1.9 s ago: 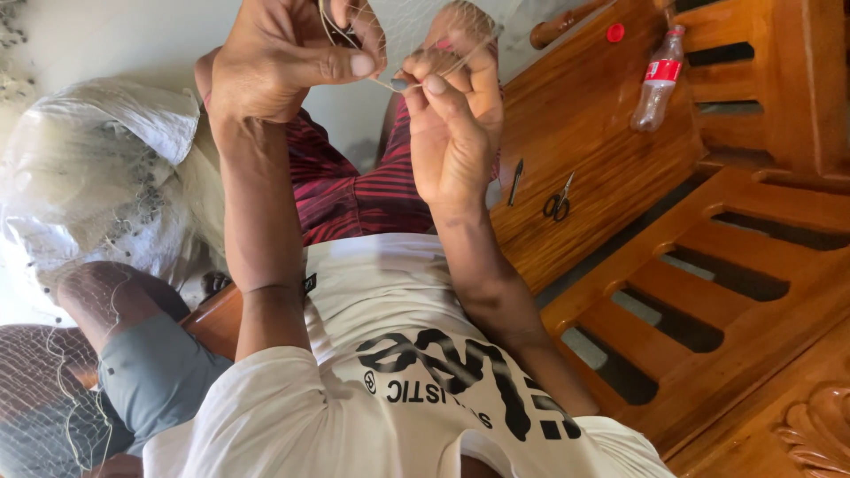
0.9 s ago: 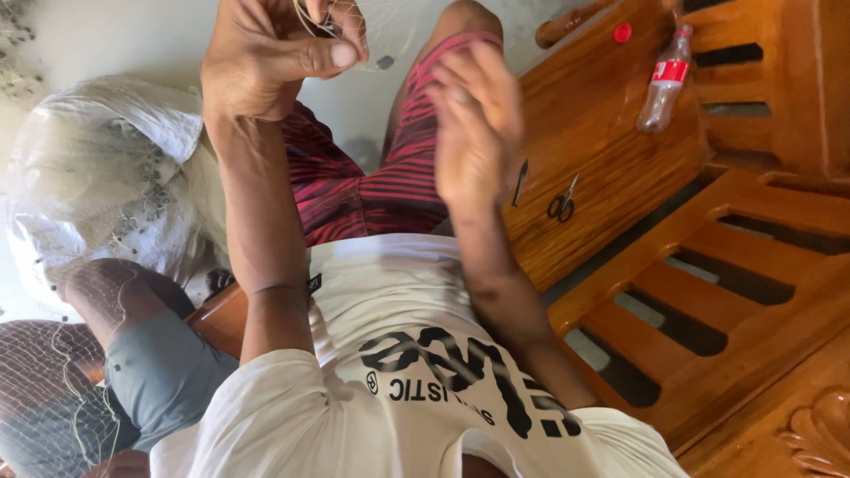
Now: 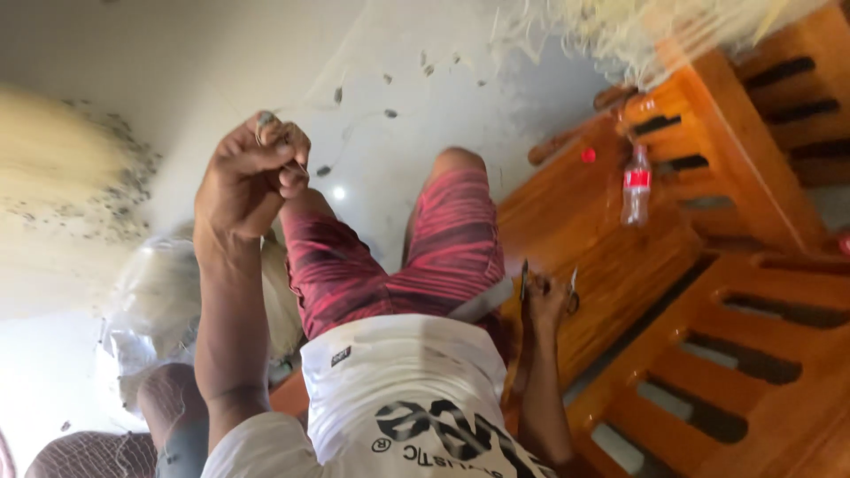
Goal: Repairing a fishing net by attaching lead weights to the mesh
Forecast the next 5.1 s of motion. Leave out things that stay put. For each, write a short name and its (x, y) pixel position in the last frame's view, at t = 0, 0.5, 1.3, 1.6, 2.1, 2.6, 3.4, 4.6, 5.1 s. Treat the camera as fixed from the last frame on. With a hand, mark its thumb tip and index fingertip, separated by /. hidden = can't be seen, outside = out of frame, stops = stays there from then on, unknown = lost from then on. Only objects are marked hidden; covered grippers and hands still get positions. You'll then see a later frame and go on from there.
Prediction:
pale fishing net with lead weights: (312, 113) (319, 135) (386, 173) (508, 164) (685, 190) (600, 158) (616, 208) (458, 172) (428, 181)
left hand: (283, 146)/(265, 145) (294, 169)/(276, 162) (318, 207)/(292, 197) (374, 252)/(350, 244) (286, 225)/(284, 229) (284, 218)/(278, 229) unknown
right hand: (532, 281)/(542, 281) (482, 230)/(486, 219) (411, 222)/(409, 212) (512, 227)/(514, 216) (641, 254)/(647, 243) (590, 219)/(585, 216) (615, 259)/(609, 260) (460, 218)/(444, 225) (483, 217)/(470, 214)

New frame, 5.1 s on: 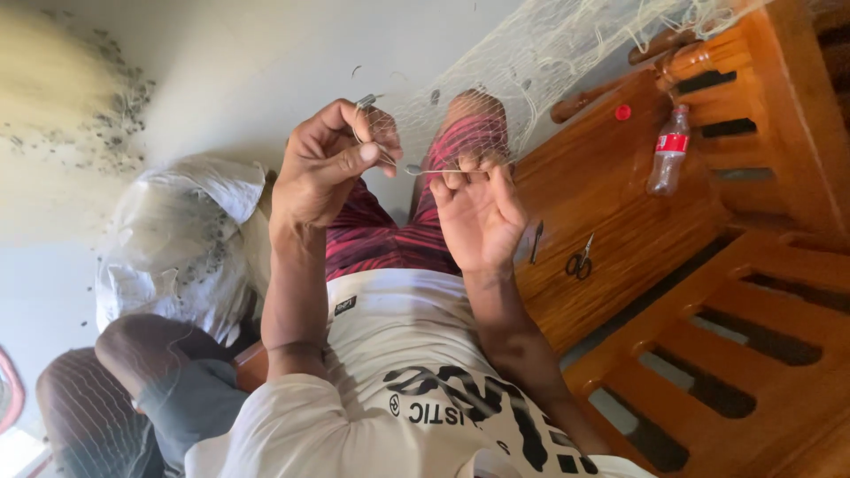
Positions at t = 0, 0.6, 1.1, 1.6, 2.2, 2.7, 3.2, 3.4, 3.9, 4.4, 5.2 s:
pale fishing net with lead weights: (445, 126) (396, 105) (414, 104) (395, 116) (392, 120) (373, 123) (384, 121) (383, 120) (370, 115) (414, 107) (431, 108)
black-handled scissors: (580, 260) (594, 251) (606, 242) (596, 248) (488, 205) (422, 174) (423, 173) (420, 172) (453, 183) (606, 273) (593, 267)
left hand: (377, 147)/(369, 138) (385, 138)/(364, 121) (385, 142)/(364, 121) (378, 160)/(355, 142) (367, 161)/(350, 135) (352, 173)/(332, 147) (365, 170)/(343, 144) (364, 168)/(342, 145) (362, 156)/(335, 140) (386, 145)/(387, 112) (410, 139)/(413, 131)
right hand: (504, 171)/(490, 167) (584, 216)/(587, 198) (595, 249)/(599, 243) (592, 254)/(599, 258) (490, 228)/(503, 194) (425, 179)/(427, 171) (427, 177)/(424, 172) (427, 178)/(422, 171) (456, 187)/(459, 176) (596, 274)/(607, 273) (550, 243)/(552, 246)

